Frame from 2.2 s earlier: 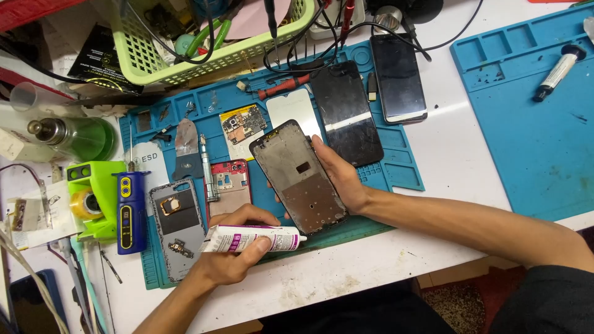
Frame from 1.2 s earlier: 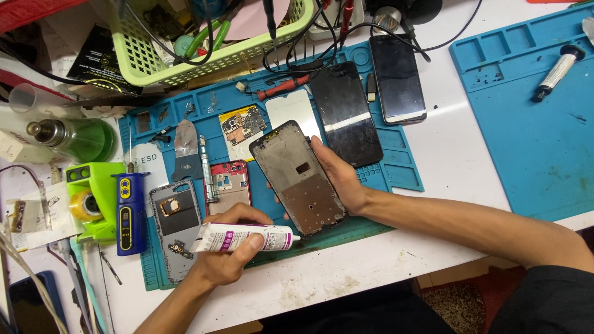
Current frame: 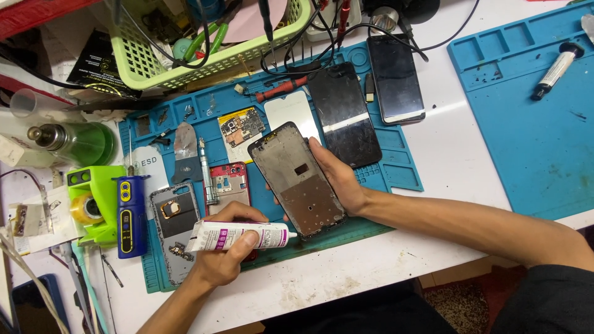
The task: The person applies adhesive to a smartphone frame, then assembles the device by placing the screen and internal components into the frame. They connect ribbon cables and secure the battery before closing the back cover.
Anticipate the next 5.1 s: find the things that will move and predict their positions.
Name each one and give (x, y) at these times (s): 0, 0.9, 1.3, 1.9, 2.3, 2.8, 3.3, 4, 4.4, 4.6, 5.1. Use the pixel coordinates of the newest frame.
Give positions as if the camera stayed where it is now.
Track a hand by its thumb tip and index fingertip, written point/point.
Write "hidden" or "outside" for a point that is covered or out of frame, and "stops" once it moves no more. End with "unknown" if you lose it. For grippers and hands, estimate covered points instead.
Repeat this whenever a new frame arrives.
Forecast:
grey metal phone frame: (297, 179) (297, 180) (297, 180) (297, 180) (297, 180) (297, 181) (298, 181) (297, 181) (297, 181) (297, 182) (288, 202)
white and purple glue tube: (240, 237) (235, 233) (234, 232) (232, 232) (231, 231) (234, 232) (225, 228) (224, 226) (221, 224) (219, 222) (154, 196)
left hand: (255, 234)/(264, 223) (248, 231)/(258, 219) (246, 229)/(256, 218) (244, 230)/(254, 217) (242, 228)/(252, 215) (246, 228)/(255, 216) (236, 223)/(246, 210) (234, 222)/(243, 209) (230, 219)/(239, 205) (228, 217)/(237, 203) (125, 190)/(173, 181)
right hand: (314, 138)/(265, 171) (314, 138)/(265, 172) (314, 138)/(266, 172) (314, 138)/(265, 169) (313, 138)/(266, 174) (315, 139)/(266, 170) (315, 139)/(266, 167) (314, 141)/(267, 171) (315, 139)/(268, 169) (314, 140)/(268, 164) (281, 166)/(253, 190)

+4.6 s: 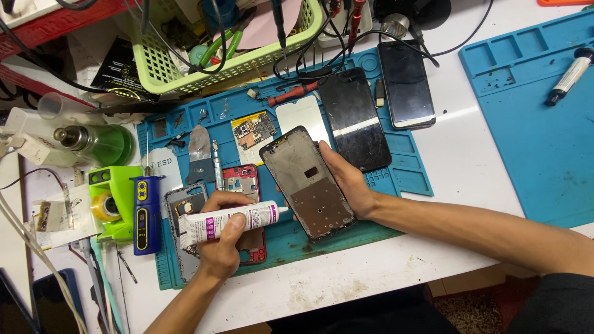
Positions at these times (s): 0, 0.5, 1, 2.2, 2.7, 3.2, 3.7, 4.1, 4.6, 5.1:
grey metal phone frame: (307, 184) (299, 202) (310, 239) (299, 233) stops
white and purple glue tube: (231, 222) (170, 195) (165, 199) (293, 198) (315, 174) (300, 184) (298, 210) (295, 225) (296, 220) (297, 218)
small black glue cap: hidden hidden hidden hidden hidden (164, 145) (164, 149) (186, 241) (179, 249) (181, 246)
left hand: (240, 217)/(249, 204) (144, 188)/(188, 181) (141, 190)/(182, 185) (259, 261)/(297, 263) (84, 191)/(102, 179) (163, 154)/(168, 143) (165, 155)/(171, 144) (183, 253)/(185, 237) (177, 258)/(179, 238) (178, 254)/(180, 238)
right hand: (324, 143)/(279, 166) (292, 168)/(264, 191) (279, 211)/(281, 218) (302, 197)/(280, 170) (328, 163)/(291, 145) (299, 191)/(277, 168) (290, 228)/(270, 191) (286, 251)/(271, 204) (286, 247)/(272, 202) (287, 245)/(273, 201)

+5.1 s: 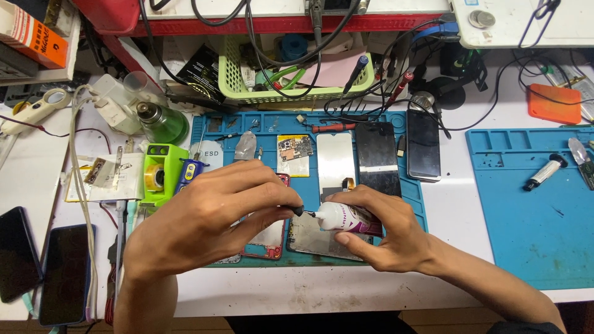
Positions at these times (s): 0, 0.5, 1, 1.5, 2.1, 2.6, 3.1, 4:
white and purple glue tube: (348, 219) (349, 217) (350, 217) (350, 216) (349, 213) (349, 209) (348, 200) (325, 190)
small black glue cap: (296, 210) (297, 208) (297, 207) (295, 205) (296, 201) (296, 196) (308, 194) hidden
left hand: (290, 215)/(298, 204) (292, 211)/(297, 202) (293, 212)/(296, 203) (291, 211)/(297, 200) (292, 208)/(294, 198) (297, 202)/(296, 192) (313, 203)/(309, 193) (296, 194)/(284, 190)
right hand: (336, 237)/(332, 202) (337, 236)/(333, 201) (337, 235)/(332, 200) (337, 233)/(333, 200) (334, 231)/(330, 197) (333, 225)/(329, 195) (328, 217)/(328, 187) (311, 204)/(310, 174)

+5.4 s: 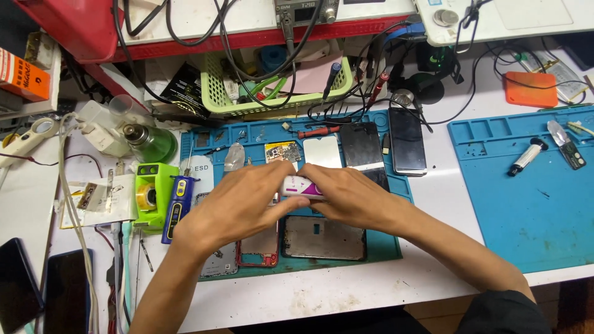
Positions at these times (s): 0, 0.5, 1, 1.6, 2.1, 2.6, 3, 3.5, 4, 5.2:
grey metal phone frame: (324, 238) (324, 238) (324, 238) (329, 240) (329, 241) (319, 232) (345, 248) (367, 237) (373, 234) (328, 194)
white and purple glue tube: (291, 186) (266, 177) (214, 146) stops
phone screen with silver back and ribbon cable: (322, 154) (322, 154) (322, 154) (322, 154) (322, 154) (322, 154) (322, 154) (322, 154) (342, 178) (266, 193)
left hand: (306, 202)/(289, 185) (259, 193)/(254, 174) (215, 158)/(198, 139) (306, 269)/(321, 218) (311, 265)/(319, 215) (319, 266)/(296, 212) (315, 228)/(301, 196) (312, 175)/(304, 156) (324, 173)/(316, 173) (237, 176)/(274, 165)
right hand: (306, 204)/(309, 186) (311, 189)/(311, 165) (351, 277)/(341, 211) (360, 270)/(343, 208) (359, 270)/(339, 203) (345, 265)/(327, 220) (362, 258)/(341, 211) (393, 240)/(365, 202) (400, 226)/(368, 198) (352, 159)/(309, 161)

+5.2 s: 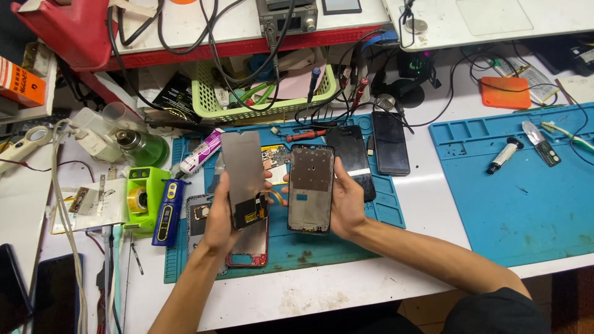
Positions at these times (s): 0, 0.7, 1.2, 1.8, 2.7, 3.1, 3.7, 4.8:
phone screen with silver back and ribbon cable: (244, 179) (259, 169) (276, 190) (288, 198) (290, 199) (289, 200) (291, 200) (296, 208)
left hand: (223, 174)/(260, 164) (279, 200)/(248, 152) (293, 210)/(265, 161) (302, 220)/(277, 169) (305, 220)/(281, 172) (306, 221)/(282, 172) (308, 222)/(283, 172) (315, 230)/(296, 190)
right hand: (332, 156)/(293, 159) (333, 162)/(299, 155) (331, 173)/(312, 151) (313, 201)/(297, 159) (313, 206)/(288, 168) (312, 206)/(286, 171) (312, 207)/(287, 170) (315, 214)/(284, 177)

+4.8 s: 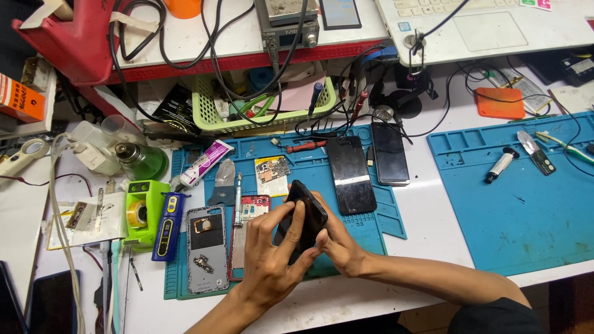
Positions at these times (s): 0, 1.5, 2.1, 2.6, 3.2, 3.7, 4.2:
phone screen with silver back and ribbon cable: (302, 225) (312, 210) (322, 239) (310, 253) (320, 254) (306, 254) (308, 259)
left hand: (319, 246)/(300, 206) (316, 265)/(318, 242) (337, 301)/(345, 290) (310, 287)/(321, 249) (309, 237)/(305, 232) (300, 235)/(291, 236) (297, 232)/(292, 237)
right hand: (321, 233)/(288, 193) (342, 173)/(295, 173) (356, 213)/(289, 209) (333, 240)/(280, 223) (353, 245)/(299, 240) (328, 227)/(322, 213) (328, 226)/(323, 216)

